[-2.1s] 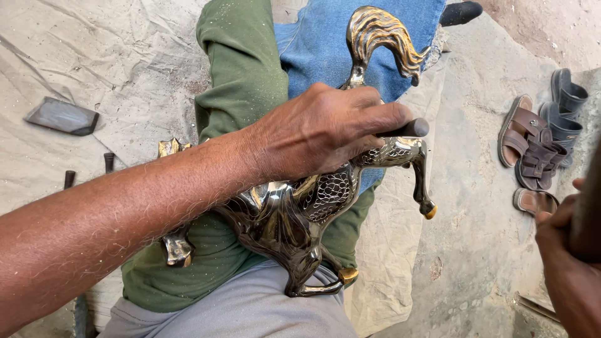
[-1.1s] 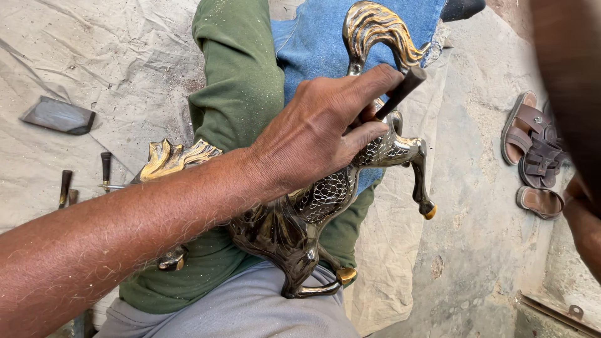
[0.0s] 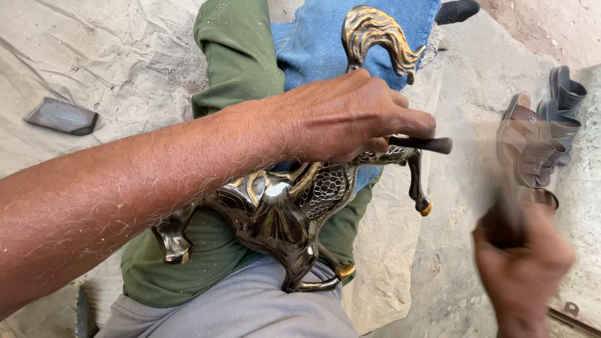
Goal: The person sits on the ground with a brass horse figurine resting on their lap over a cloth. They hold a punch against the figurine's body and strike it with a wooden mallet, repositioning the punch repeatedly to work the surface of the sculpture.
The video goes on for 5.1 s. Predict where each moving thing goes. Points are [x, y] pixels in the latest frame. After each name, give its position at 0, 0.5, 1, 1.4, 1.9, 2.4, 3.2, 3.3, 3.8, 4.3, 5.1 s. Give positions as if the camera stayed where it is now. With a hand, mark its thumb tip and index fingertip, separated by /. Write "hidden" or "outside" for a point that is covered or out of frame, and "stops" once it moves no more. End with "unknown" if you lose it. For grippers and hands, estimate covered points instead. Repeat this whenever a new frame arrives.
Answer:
dark-handled metal punch: [416, 144] [405, 178] [390, 113] [401, 123] [395, 125] [398, 125] [398, 130] [398, 132] [396, 116] [420, 138] [413, 168]
wooden mallet stick: [498, 192] [458, 218] [556, 210] [540, 166] [591, 204] [592, 188] [592, 178] [519, 163] [557, 153] [520, 180] [494, 223]
left hand: [389, 154]/[422, 135] [392, 160]/[419, 170] [376, 140]/[392, 100] [381, 145]/[412, 103] [378, 144]/[406, 108] [379, 143]/[406, 111] [376, 144]/[405, 118] [377, 143]/[405, 115] [380, 144]/[400, 103] [384, 139]/[430, 124] [402, 163]/[406, 161]
right hand: [484, 218]/[498, 213] [458, 223]/[490, 223] [491, 224]/[509, 212] [534, 226]/[549, 214] [538, 218]/[550, 216] [537, 220]/[553, 221] [535, 213]/[542, 202] [533, 212]/[538, 203] [542, 221]/[547, 216] [514, 228]/[536, 214] [449, 225]/[467, 231]

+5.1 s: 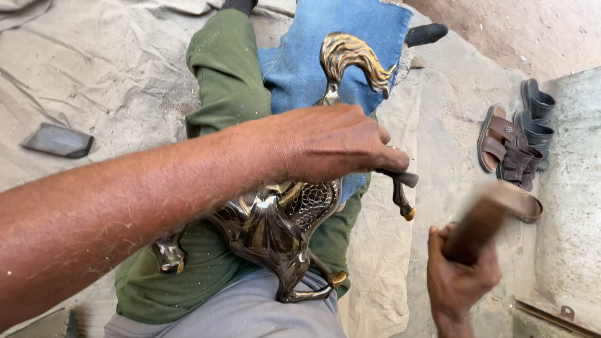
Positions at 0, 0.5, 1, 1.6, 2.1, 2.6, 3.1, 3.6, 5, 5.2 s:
dark-handled metal punch: [394, 175] [390, 126] [362, 109] [368, 116] [365, 121] [350, 120] [336, 119] [314, 97] [384, 128] [390, 132]
wooden mallet stick: [477, 225] [481, 264] [514, 246] [553, 137] [493, 130] [563, 154] [459, 117] [518, 54] [488, 185] [494, 256]
left hand: [384, 170]/[388, 169] [368, 140]/[405, 124] [358, 139]/[360, 102] [357, 141]/[371, 99] [357, 144]/[369, 104] [352, 144]/[353, 108] [346, 141]/[335, 112] [339, 120]/[327, 106] [354, 143]/[388, 110] [347, 141]/[390, 116]
right hand: [437, 230]/[453, 234] [400, 247]/[424, 244] [456, 240]/[473, 233] [516, 208]/[524, 219] [525, 193]/[537, 205] [530, 161]/[541, 178] [517, 157]/[529, 161] [486, 123]/[499, 102] [437, 234]/[461, 220] [445, 235]/[468, 224]

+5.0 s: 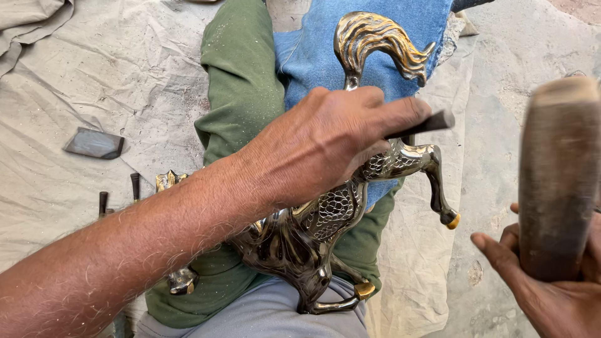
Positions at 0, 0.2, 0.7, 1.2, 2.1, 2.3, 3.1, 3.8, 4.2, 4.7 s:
dark-handled metal punch: [420, 126] [428, 130] [440, 120] [203, 250] [124, 198] [214, 204] [345, 149] [374, 107] [347, 99] [352, 119]
wooden mallet stick: [558, 183] [560, 268] [558, 205] [420, 260] [408, 252] [412, 253] [484, 219] [492, 212] [578, 199] [477, 89]
left hand: [383, 144]/[425, 104] [375, 141]/[428, 110] [397, 128]/[438, 94] [223, 247]/[219, 227] [180, 197]/[155, 183] [247, 225]/[235, 203] [333, 177]/[343, 140] [356, 143]/[363, 99] [350, 138]/[345, 84] [350, 146]/[348, 96]
right hand: [486, 239]/[518, 224] [496, 238]/[527, 226] [478, 240]/[504, 227] [398, 285]/[402, 255] [378, 282]/[380, 256] [379, 282]/[383, 259] [441, 260]/[447, 231] [471, 261]/[477, 199] [508, 201]/[537, 179] [530, 141]/[542, 128]

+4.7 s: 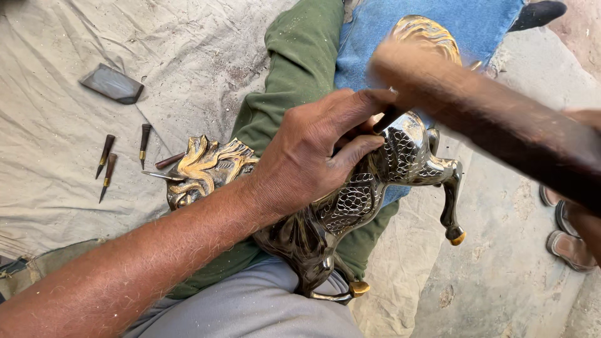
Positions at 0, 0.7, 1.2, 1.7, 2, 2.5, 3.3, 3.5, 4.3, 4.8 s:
dark-handled metal punch: [389, 117] [373, 114] [357, 123] [349, 141] [349, 146] [431, 151] [452, 203] [449, 217] [456, 196] [441, 220]
wooden mallet stick: [498, 122] [465, 86] [440, 56] [413, 40] [392, 76] [560, 201] [525, 309] [525, 319] [522, 313] [504, 317]
left hand: [378, 144]/[394, 93] [370, 142]/[368, 99] [366, 152]/[355, 121] [365, 159]/[352, 131] [366, 162]/[349, 145] [406, 167]/[437, 139] [451, 193]/[436, 195] [452, 207]/[428, 208] [446, 192]/[443, 195] [439, 204]/[431, 206]
right hand: [536, 182]/[549, 172] [511, 110]/[509, 64] [525, 111]/[489, 63] [499, 118]/[452, 51] [482, 120]/[458, 52] [491, 220]/[531, 183] [433, 287]/[454, 287] [428, 276]/[443, 280] [432, 276]/[469, 273] [413, 267]/[429, 270]

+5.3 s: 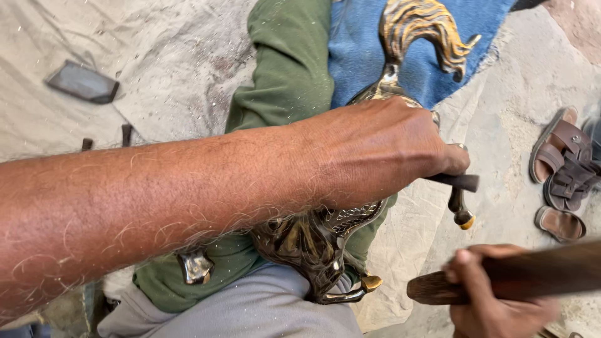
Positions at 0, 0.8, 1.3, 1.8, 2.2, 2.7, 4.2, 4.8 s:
dark-handled metal punch: [449, 179] [412, 131] [435, 168] [444, 209] [436, 224] [436, 178] [423, 143] [441, 175]
wooden mallet stick: [516, 277] [542, 123] [560, 263] [483, 263] [475, 280] [555, 278] [596, 228] [560, 280]
left hand: [424, 167]/[452, 168] [385, 160]/[418, 114] [417, 157]/[449, 155] [445, 212]/[430, 201] [445, 223]/[423, 208] [430, 163]/[442, 169] [407, 163]/[435, 136] [414, 161]/[444, 162]
right hand: [444, 252]/[472, 247] [532, 182]/[536, 179] [545, 243]/[581, 222] [416, 268]/[438, 265] [419, 258]/[437, 261] [472, 269]/[488, 255] [547, 203]/[571, 189] [487, 261]/[513, 256]

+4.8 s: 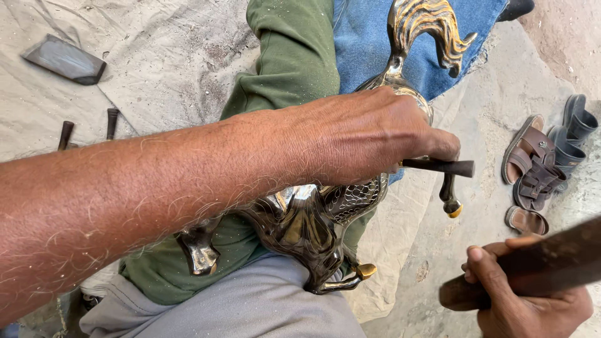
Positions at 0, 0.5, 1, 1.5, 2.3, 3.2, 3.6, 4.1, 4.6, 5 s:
dark-handled metal punch: [436, 166] [427, 203] [415, 211] [416, 194] [395, 127] [425, 169] [426, 177] [411, 203] [419, 185] [422, 167]
wooden mallet stick: [535, 268] [514, 290] [481, 279] [484, 264] [504, 149] [555, 285] [544, 253] [464, 256] [520, 280] [557, 239]
left hand: [410, 152]/[438, 155] [432, 195]/[436, 206] [416, 201]/[402, 201] [405, 179]/[432, 196] [375, 154]/[403, 113] [393, 154]/[436, 152] [396, 171]/[450, 170] [421, 210]/[423, 207] [400, 180]/[422, 181] [387, 180]/[437, 155]
right hand: [470, 251]/[494, 246] [429, 247]/[444, 252] [423, 249]/[438, 255] [432, 257]/[443, 263] [500, 204]/[521, 199] [518, 231]/[536, 226] [473, 259]/[494, 260] [437, 260]/[458, 270] [459, 260]/[487, 261] [481, 246]/[507, 232]

